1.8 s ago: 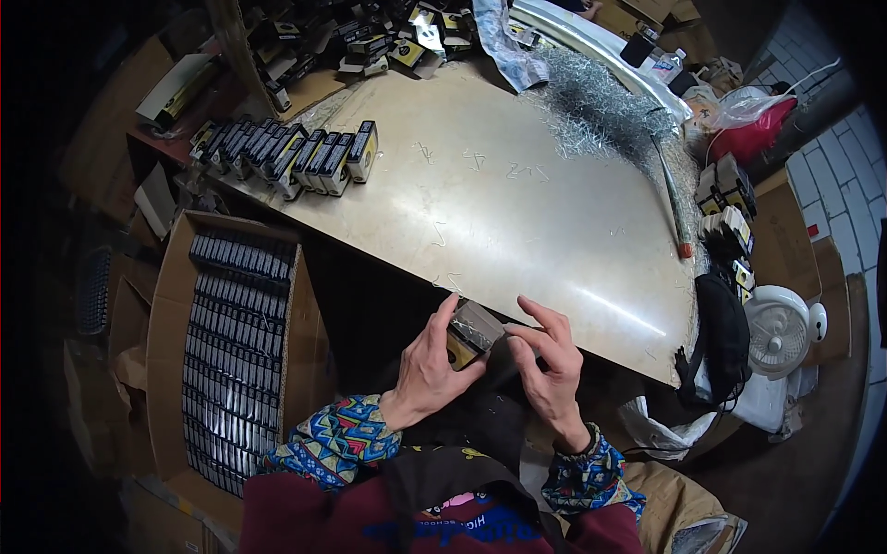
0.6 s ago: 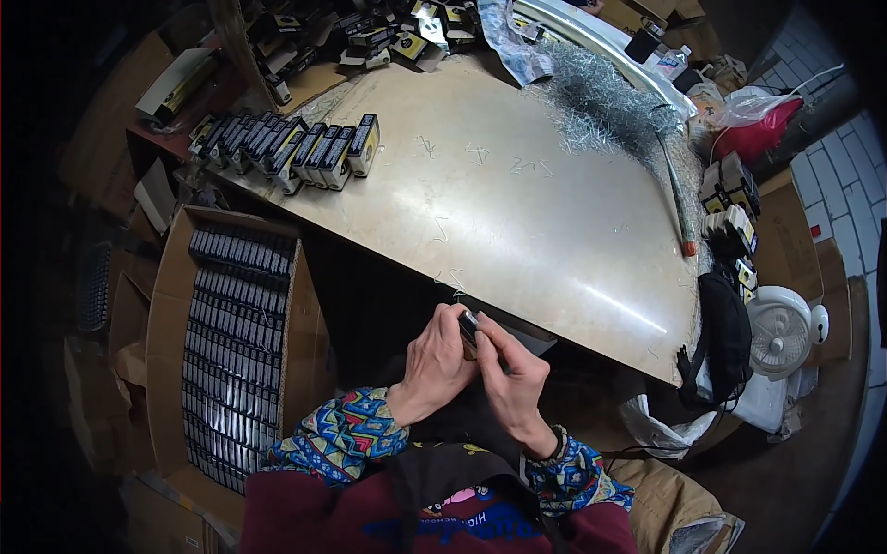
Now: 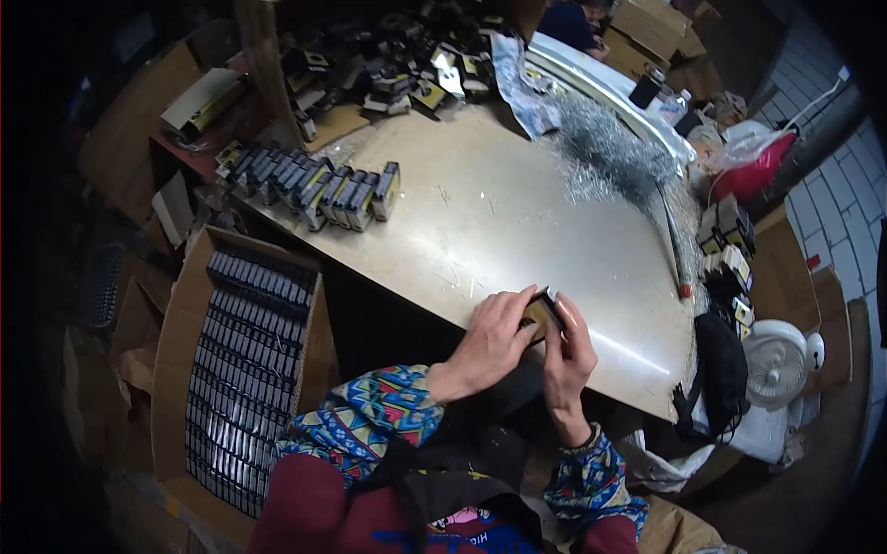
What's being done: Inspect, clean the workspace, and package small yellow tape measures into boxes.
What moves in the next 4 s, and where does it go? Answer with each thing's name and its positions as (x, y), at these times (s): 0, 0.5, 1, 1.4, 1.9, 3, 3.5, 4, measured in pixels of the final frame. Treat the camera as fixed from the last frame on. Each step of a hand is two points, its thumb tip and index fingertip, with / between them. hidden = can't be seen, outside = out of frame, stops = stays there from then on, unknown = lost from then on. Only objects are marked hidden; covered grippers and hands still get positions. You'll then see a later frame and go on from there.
small black and yellow box: (539, 314) hidden hidden hidden hidden hidden (388, 226) (388, 226)
crumpled printed paper sheet: (524, 89) (524, 89) (529, 85) (636, 110) (628, 107) (628, 107) (630, 115) (622, 141)
metal hand rake with red tip: (675, 249) (675, 249) (681, 240) (694, 290) (695, 300) (690, 285) (690, 284) (704, 296)
tangled clump of metal pins: (610, 150) (610, 150) (610, 150) (610, 150) (610, 150) (610, 150) (610, 150) (614, 206)
bunch of black and yellow boxes: hidden (545, 80) (545, 80) (545, 80) (547, 85) (490, 74) hidden hidden
left hand: (533, 329)/(531, 289) (424, 200)/(426, 166) (530, 88)/(517, 88) (615, 118)/(606, 127) (564, 102)/(552, 79) (522, 96)/(528, 83) (581, 102)/(567, 104) (555, 139)/(555, 136)
right hand: (549, 325)/(557, 303) (636, 282)/(636, 272) (706, 268)/(699, 267) (720, 325)/(716, 324) (722, 340)/(721, 334) (717, 322)/(713, 320) (710, 315)/(707, 317) (722, 315)/(715, 318)

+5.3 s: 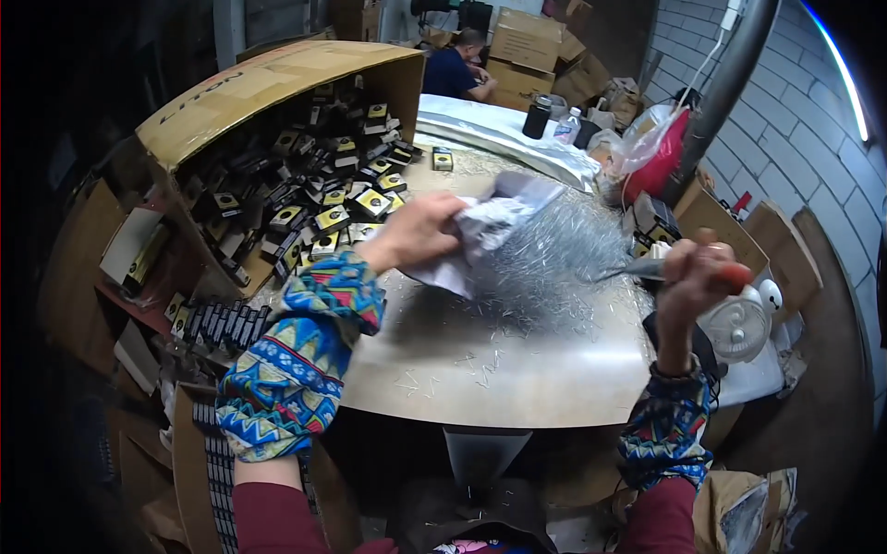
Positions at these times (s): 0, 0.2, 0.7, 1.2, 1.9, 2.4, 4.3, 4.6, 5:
crumpled printed paper sheet: (485, 229) (444, 208) (484, 262) (506, 269) (606, 139) (543, 127) (477, 120) (485, 128) (494, 142)
metal hand rake with red tip: (663, 270) (628, 281) (655, 286) (658, 308) (691, 261) (681, 210) hidden (626, 179) (620, 189)
tangled clump of metal pins: (543, 256) (521, 282) (557, 288) (550, 295) (656, 173) (621, 170) (570, 170) (589, 185) (558, 190)
left hand: (456, 235)/(466, 212) (421, 219)/(426, 190) (464, 290)/(477, 239) (463, 290)/(472, 263) (556, 121)/(552, 94) (483, 125)/(506, 97) (500, 104)/(526, 92) (512, 125)/(538, 112) (466, 156)/(467, 124)
right hand: (711, 244)/(703, 259) (627, 238)/(628, 260) (667, 230)/(669, 243) (648, 249)/(647, 259) (762, 263)/(741, 266) (738, 177)/(726, 180) unknown

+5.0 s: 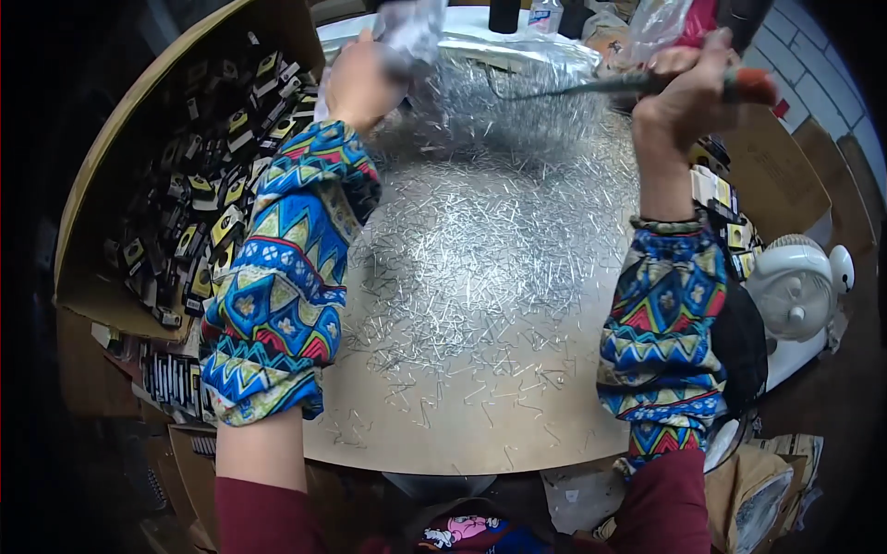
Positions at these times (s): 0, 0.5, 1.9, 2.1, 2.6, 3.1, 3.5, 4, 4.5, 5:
small black and yellow box: (294, 301) (313, 283) (388, 443) (407, 453) (433, 463) (434, 469) (434, 471) (438, 462) (405, 456) (414, 442)
crumpled printed paper sheet: (402, 48) (401, 87) stops
metal hand rake with red tip: (631, 84) (600, 162) (620, 190) stops
left hand: (381, 78)/(368, 36) (300, 290)/(320, 258) (375, 424)/(387, 417) (403, 437)/(411, 428) (431, 450)/(440, 439) (430, 450)/(437, 446) (430, 458)/(436, 444) (451, 472)/(428, 443) (427, 460)/(393, 428) (438, 444)/(404, 412)
right hand: (713, 32)/(707, 48) (625, 159)/(609, 170) (472, 344)/(472, 317) (475, 339)/(474, 311) (475, 344)/(472, 319) (423, 377)/(427, 344) (452, 435)/(426, 418) (446, 467)/(427, 447) (440, 448)/(434, 432) (420, 440)/(421, 408)

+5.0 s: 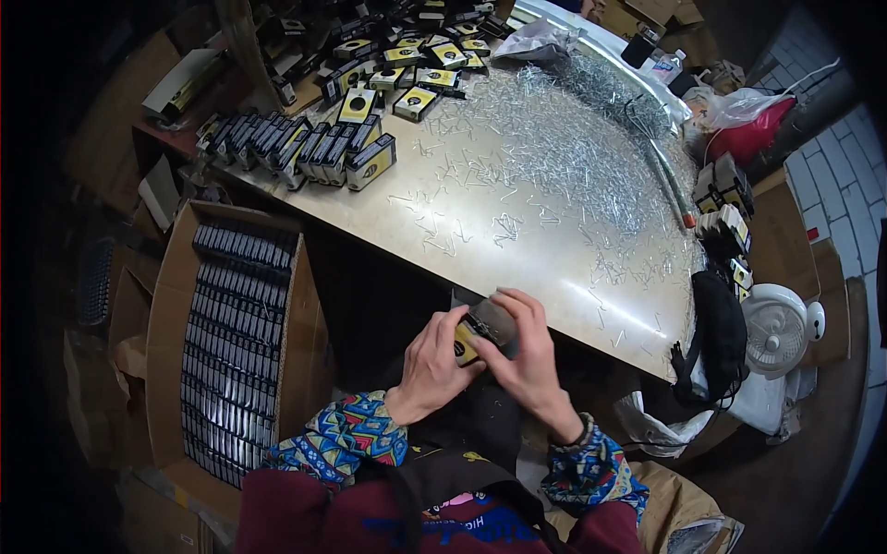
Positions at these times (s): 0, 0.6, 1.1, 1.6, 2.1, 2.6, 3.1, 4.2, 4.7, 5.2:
small black and yellow box: (473, 339) (464, 332) (463, 334) (573, 270) (388, 149) (380, 169) stops
small black and yellow box: (356, 105) (356, 105) (356, 105) (356, 105) (356, 105) (358, 69) (520, 244) (449, 402) (448, 391) (424, 387)
left hand: (479, 357)/(462, 308) (478, 347)/(455, 301) (470, 350)/(454, 311) (486, 327)/(471, 269) (405, 160)/(395, 135) (373, 72)/(349, 36) (498, 269)/(513, 218) (450, 390)/(450, 374) (465, 406)/(442, 371) (442, 400)/(419, 364)
right hand: (479, 339)/(499, 296) (482, 344)/(483, 325) (476, 338)/(476, 323) (580, 289)/(584, 269) (549, 277)/(554, 254) (508, 214)/(515, 189) (545, 249)/(552, 222) (474, 317)/(494, 286) (469, 375)/(458, 357) (477, 375)/(469, 362)

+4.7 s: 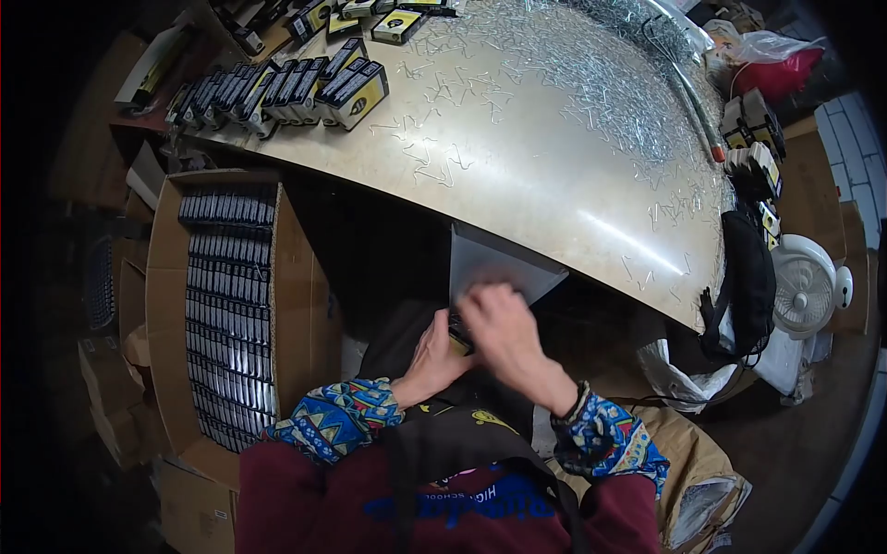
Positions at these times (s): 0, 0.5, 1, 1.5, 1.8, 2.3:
small black and yellow box: (459, 337) (431, 335) (464, 305) (464, 292) (470, 290) (462, 279)
left hand: (478, 352)/(452, 315) (451, 348)/(425, 309) (486, 341)/(441, 253) (478, 316)/(453, 255) (484, 311)/(465, 264) (482, 295)/(454, 239)
right hand: (480, 320)/(466, 301) (488, 322)/(479, 306) (504, 292)/(494, 284) (496, 280)/(500, 269) (479, 296)/(486, 269) (484, 288)/(477, 272)

